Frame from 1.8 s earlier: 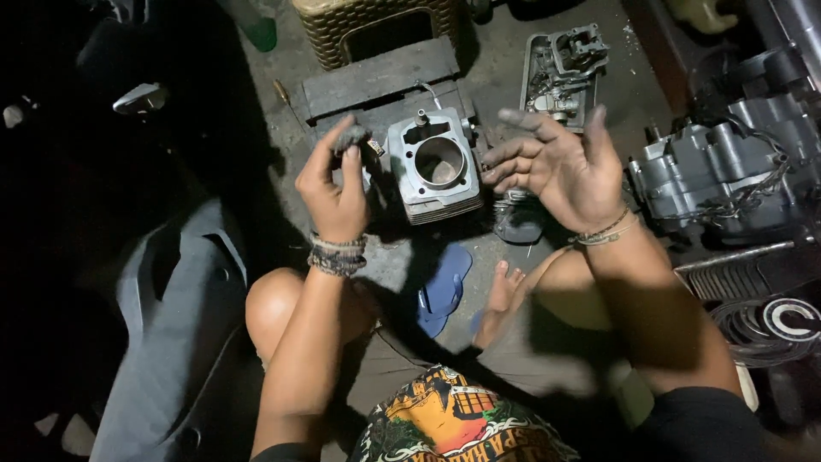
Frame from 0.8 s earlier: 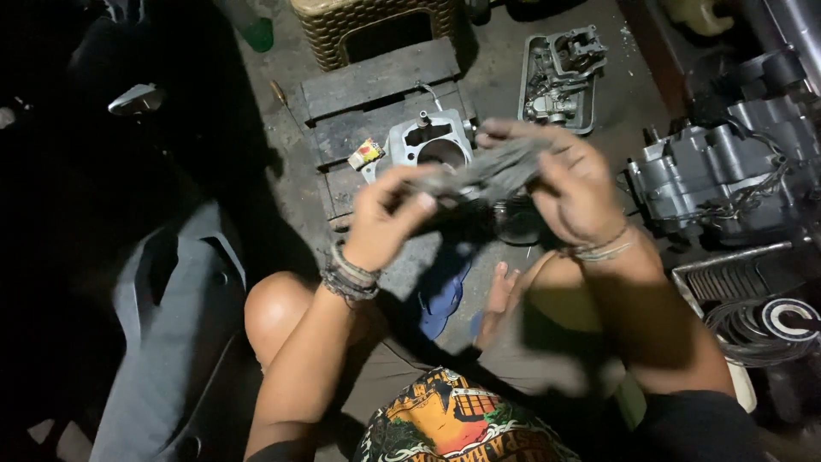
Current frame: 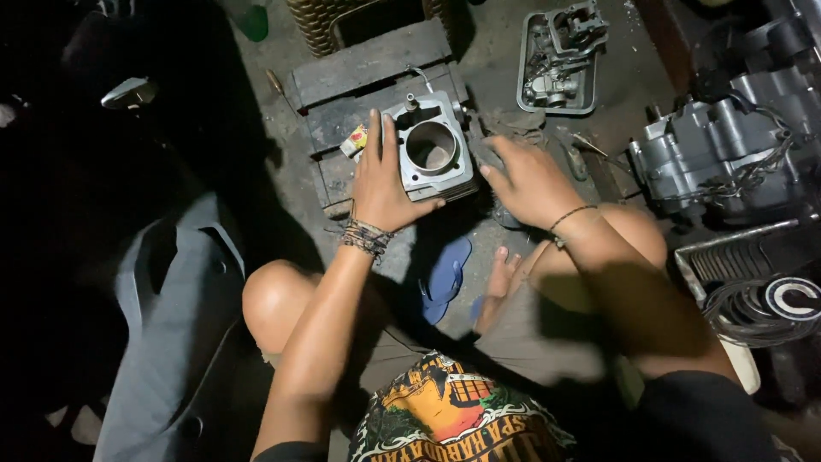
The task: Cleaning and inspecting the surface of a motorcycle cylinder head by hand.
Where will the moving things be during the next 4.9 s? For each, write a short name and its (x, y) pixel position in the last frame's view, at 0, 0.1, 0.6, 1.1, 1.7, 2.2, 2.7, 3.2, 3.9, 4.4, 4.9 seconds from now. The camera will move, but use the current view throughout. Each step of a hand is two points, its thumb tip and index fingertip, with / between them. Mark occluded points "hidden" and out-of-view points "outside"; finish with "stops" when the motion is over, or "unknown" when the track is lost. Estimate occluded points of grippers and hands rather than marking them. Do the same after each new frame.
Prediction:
grey cleaning rag: (485, 154) (484, 157) (471, 164) (452, 167) (427, 179) (443, 181) (458, 172) (471, 164) (461, 160) (450, 169) (445, 169)
right hand: (487, 166)/(490, 153) (486, 168)/(487, 151) (479, 175)/(471, 157) (462, 186)/(452, 167) (450, 196)/(435, 184) (464, 193)/(447, 183) (472, 186)/(456, 172) (484, 175)/(474, 161) (471, 167)/(483, 170) (454, 173)/(461, 175) (447, 179)/(457, 184)

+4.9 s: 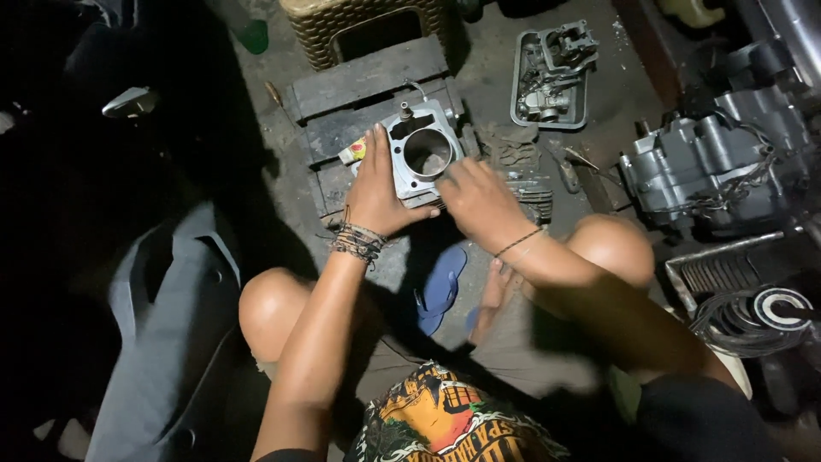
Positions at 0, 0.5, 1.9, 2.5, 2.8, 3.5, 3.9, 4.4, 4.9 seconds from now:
grey cleaning rag: (444, 180) (423, 192) (449, 178) (435, 185) (452, 177) (423, 188) (435, 185) (423, 187) (436, 182)
right hand: (446, 189)/(455, 194) (418, 201)/(425, 207) (448, 186)/(450, 191) (433, 188)/(439, 196) (452, 184)/(458, 188) (422, 201)/(429, 203) (427, 193)/(437, 198) (418, 198)/(427, 202) (433, 187)/(436, 189)

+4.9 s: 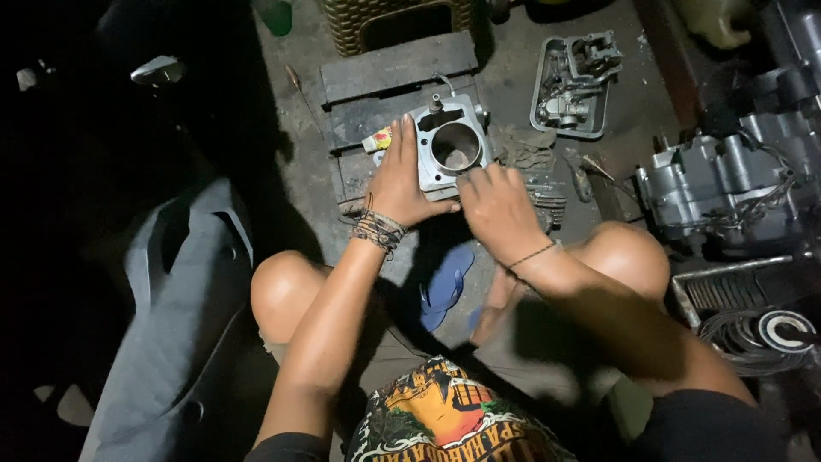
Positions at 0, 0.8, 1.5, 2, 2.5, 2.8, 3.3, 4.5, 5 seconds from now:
grey cleaning rag: (464, 178) (445, 183) (477, 173) (463, 176) (463, 181) (439, 184) (448, 179) stops
right hand: (461, 184)/(464, 186) (449, 191)/(447, 188) (477, 183)/(477, 180) (464, 185)/(462, 180) (461, 197)/(458, 184) (435, 197)/(436, 185) (446, 194)/(445, 181) (444, 192)/(452, 193) (441, 190)/(442, 185)

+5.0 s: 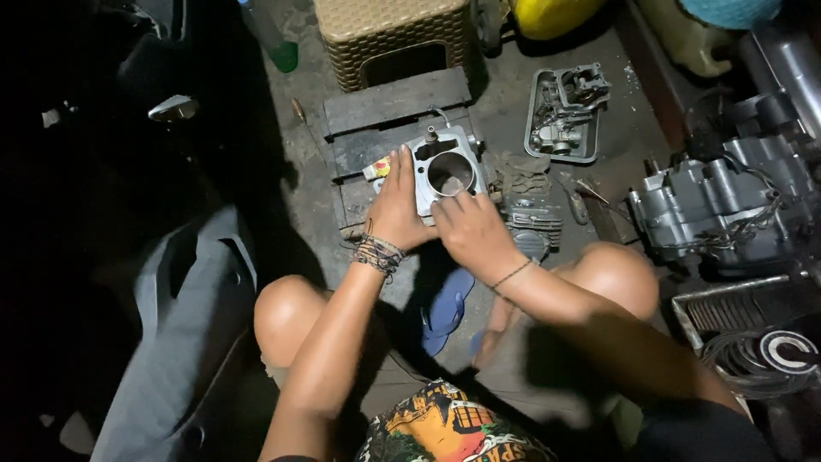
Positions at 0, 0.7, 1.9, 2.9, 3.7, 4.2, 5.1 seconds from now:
grey cleaning rag: (439, 204) (462, 203) (510, 197) (468, 202) (462, 204) (449, 208) (487, 199)
right hand: (438, 215)/(439, 211) (461, 213)/(462, 212) (504, 189)/(501, 175) (475, 209)/(476, 210) (462, 212)/(467, 218) (447, 216)/(455, 220) (490, 204)/(494, 199)

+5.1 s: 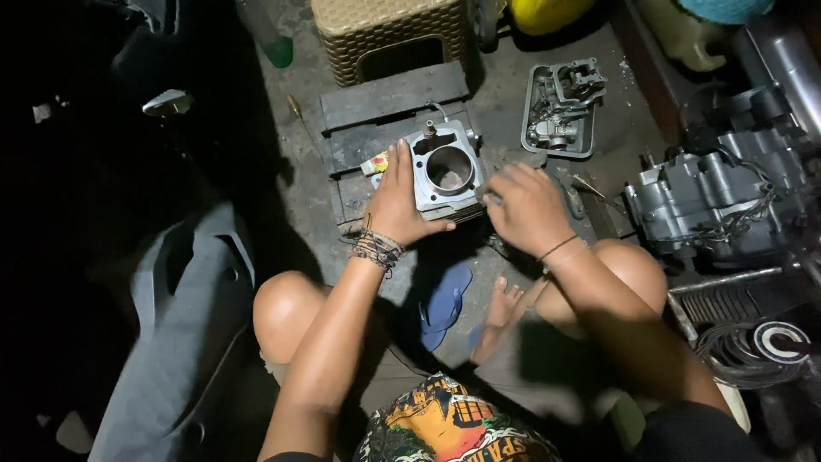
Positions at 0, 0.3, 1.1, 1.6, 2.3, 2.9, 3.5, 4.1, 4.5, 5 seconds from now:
grey cleaning rag: (488, 195) (509, 199) (457, 207) (460, 206) (481, 214) (477, 220) (468, 204) (450, 204) (466, 210) (471, 204)
right hand: (491, 200)/(495, 195) (504, 187)/(500, 176) (463, 209)/(473, 207) (468, 214)/(474, 208) (488, 208)/(494, 198) (483, 212)/(487, 207) (474, 209)/(472, 200) (452, 218)/(457, 215) (469, 214)/(476, 216) (475, 211)/(481, 206)

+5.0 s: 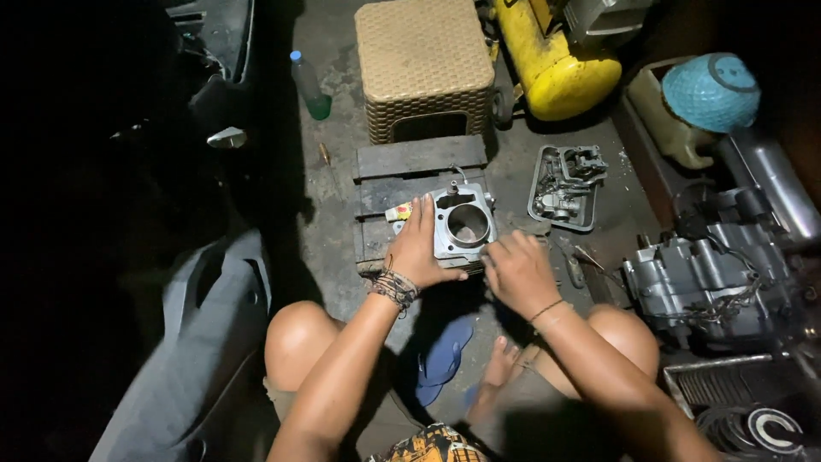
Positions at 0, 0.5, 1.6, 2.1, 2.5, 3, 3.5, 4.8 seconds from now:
grey cleaning rag: (485, 254) (484, 253) (483, 249) (489, 250) (476, 270) (479, 269) (475, 269) (471, 257)
right hand: (488, 261)/(494, 256) (489, 258)/(493, 255) (486, 256)/(492, 255) (491, 254)/(496, 252) (484, 255)/(484, 254) (484, 255)/(485, 252) (478, 255)/(480, 252) (473, 260)/(477, 256)

